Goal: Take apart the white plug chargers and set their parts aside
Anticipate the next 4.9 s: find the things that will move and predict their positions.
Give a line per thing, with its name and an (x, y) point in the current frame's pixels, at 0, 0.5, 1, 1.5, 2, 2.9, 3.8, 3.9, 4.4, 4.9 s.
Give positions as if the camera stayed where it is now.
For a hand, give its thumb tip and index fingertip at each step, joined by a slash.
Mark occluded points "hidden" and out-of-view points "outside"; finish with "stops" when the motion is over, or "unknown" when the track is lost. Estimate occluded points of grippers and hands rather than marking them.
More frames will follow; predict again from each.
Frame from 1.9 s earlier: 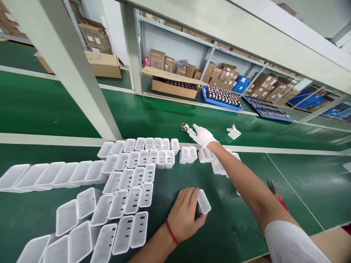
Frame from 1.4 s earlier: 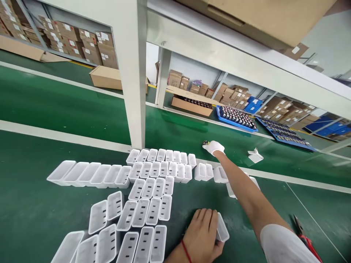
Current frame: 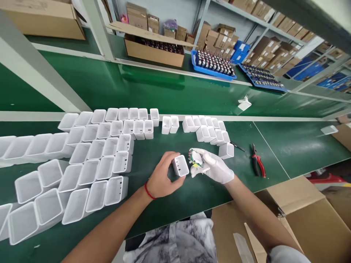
white charger shell: (180, 166) (176, 164) (183, 166) (179, 163) (180, 164) (180, 165) (179, 165) (179, 166) (176, 165) (177, 158)
circuit board with plug cap: (196, 159) (198, 164) (200, 164) (187, 164) (187, 164) (185, 164) (181, 164) (181, 165) (178, 160) (171, 154)
left hand: (190, 176)/(190, 158) (188, 175)/(185, 152) (191, 177)/(191, 155) (190, 171)/(188, 157) (190, 171)/(189, 156) (188, 171)/(190, 157) (193, 175)/(184, 160) (193, 177)/(184, 161) (189, 170)/(184, 156) (181, 160)/(182, 148)
right hand: (211, 160)/(200, 152) (206, 177)/(203, 157) (207, 177)/(207, 155) (196, 174)/(196, 158) (199, 171)/(196, 161) (196, 170)/(193, 160) (197, 180)/(201, 166) (192, 179)/(195, 165) (187, 168)/(182, 155) (185, 160)/(178, 148)

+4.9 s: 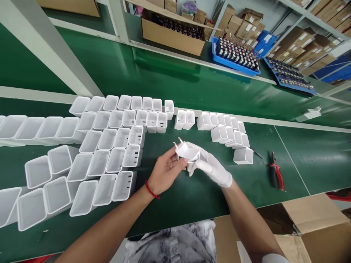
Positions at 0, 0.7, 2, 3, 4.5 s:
white charger shell: (192, 157) (197, 157) (195, 164) (192, 168) (197, 166)
circuit board with plug cap: (187, 153) (192, 160) (193, 159) (199, 167) (200, 164)
left hand: (197, 161)/(197, 146) (202, 167)/(202, 153) (198, 163)/(197, 150) (186, 154)/(192, 153) (199, 169)/(203, 161)
right hand: (203, 162)/(192, 145) (204, 163)/(195, 152) (205, 170)/(204, 159) (207, 178)/(203, 163) (206, 165)/(202, 158)

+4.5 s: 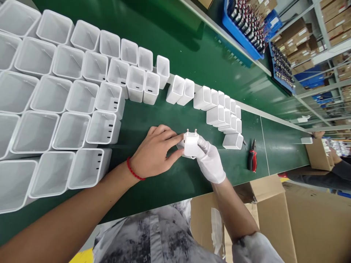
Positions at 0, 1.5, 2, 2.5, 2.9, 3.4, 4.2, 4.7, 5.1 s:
white charger shell: (188, 148) (175, 144) (170, 146) (171, 149) (164, 143) (161, 144) (165, 154) (213, 82) (211, 87)
circuit board with plug cap: (191, 146) (187, 132) (178, 140) (169, 127) (160, 125) (156, 125) (167, 129) (225, 71) (216, 78)
black tweezers: (244, 142) (244, 142) (227, 150) (201, 162) (186, 152) (181, 151) (197, 143) (251, 63) (231, 73)
left hand: (191, 151)/(194, 143) (196, 162)/(195, 134) (195, 164)/(198, 140) (193, 160)/(201, 139) (193, 152)/(199, 135) (192, 152)/(200, 137) (203, 178)/(213, 150) (192, 158)/(194, 140) (191, 158)/(192, 141)
right hand: (199, 148)/(194, 139) (207, 149)/(188, 147) (249, 140)/(248, 135) (231, 168)/(220, 154) (224, 165)/(209, 154) (223, 172)/(210, 165) (217, 153)/(192, 150) (245, 75)/(247, 71) (237, 76)/(240, 77)

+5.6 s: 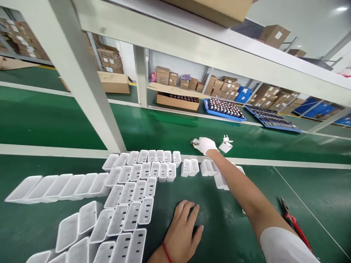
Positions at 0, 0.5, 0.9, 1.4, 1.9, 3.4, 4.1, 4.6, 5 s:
black tweezers: (196, 143) (198, 146) (209, 147) (231, 150) (256, 205) (232, 247) (225, 253) (222, 253) (215, 251)
white charger shell: (186, 167) (186, 167) (184, 167) (188, 181) (196, 208) (204, 224) stops
circuit board with plug cap: (196, 143) (204, 148) (213, 150) (245, 167) outside (220, 224) (218, 223) (217, 222) (213, 222)
left hand: (207, 229)/(209, 210) (207, 222)/(208, 204) (193, 187)/(199, 171) (196, 192)/(198, 190) (209, 223)/(209, 196) (217, 237)/(216, 210) (213, 232)/(217, 213) stops
right hand: (204, 146)/(206, 145) (210, 151)/(211, 148) (216, 151)/(217, 150) (236, 161)/(227, 148) (270, 234)/(246, 193) (239, 235)/(231, 206) (241, 238)/(226, 211) (239, 237)/(222, 213) (232, 234)/(216, 213)

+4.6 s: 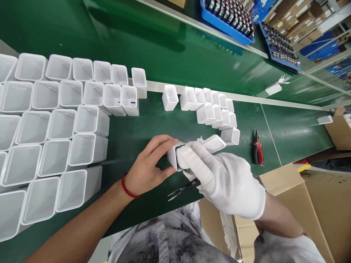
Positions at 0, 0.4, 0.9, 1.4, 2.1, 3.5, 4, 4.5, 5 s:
black tweezers: (185, 188) (176, 186) (186, 168) (194, 155) (195, 157) (195, 156) (190, 146) (193, 147) (190, 146)
white charger shell: (175, 156) (171, 159) (166, 168) (164, 154) (174, 156) (185, 159) (186, 161) (188, 159) hidden
circuit board with plug cap: (184, 158) (176, 161) (173, 165) (175, 154) (173, 152) (180, 162) (181, 155) (189, 161) (178, 155)
left hand: (182, 163)/(188, 146) (184, 163)/(189, 147) (187, 166)/(186, 146) (182, 165)/(184, 140) (180, 160)/(186, 143) (189, 169)/(191, 155) (184, 164)/(189, 149) (183, 163)/(187, 145) (181, 156)/(186, 143)
right hand: (211, 169)/(193, 147) (203, 167)/(186, 147) (196, 170)/(196, 151) (192, 162)/(182, 149) (197, 169)/(186, 144) (188, 167)/(184, 149) (183, 165)/(178, 151) (185, 162)/(181, 150) (189, 159)/(180, 147)

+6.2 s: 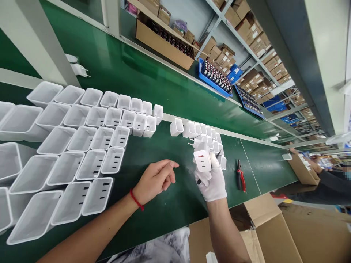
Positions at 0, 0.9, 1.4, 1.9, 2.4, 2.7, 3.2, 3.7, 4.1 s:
black tweezers: (218, 155) (202, 98) (201, 104) (180, 126) (174, 148) (181, 141) (161, 94) (199, 108) (221, 154)
white charger shell: (202, 161) (188, 95) (188, 105) (216, 106) stops
circuit board with plug cap: (197, 145) (198, 83) (194, 94) (222, 96) stops
white charger shell: (176, 127) (176, 127) (176, 127) (174, 127) (167, 143) (164, 160) (174, 169) (175, 170) (179, 174)
circuit board with plug cap: (74, 64) (74, 64) (74, 64) (74, 64) (74, 64) (74, 64) (156, 91) (176, 99) (215, 157)
left hand: (183, 163)/(187, 170) (183, 168)/(186, 175) (183, 169)/(187, 173) (183, 168)/(184, 168) (178, 166)/(169, 141) (178, 167)/(172, 152) (181, 174)/(182, 154) (181, 178)/(183, 164) (185, 192)/(195, 165)
right hand: (220, 152)/(211, 157) (202, 98)/(205, 99) (202, 105)/(206, 106) (185, 128)/(187, 126) (179, 149)/(181, 139) (181, 143)/(181, 139) (166, 101)/(174, 103) (192, 119)/(198, 104) (219, 169)/(217, 149)

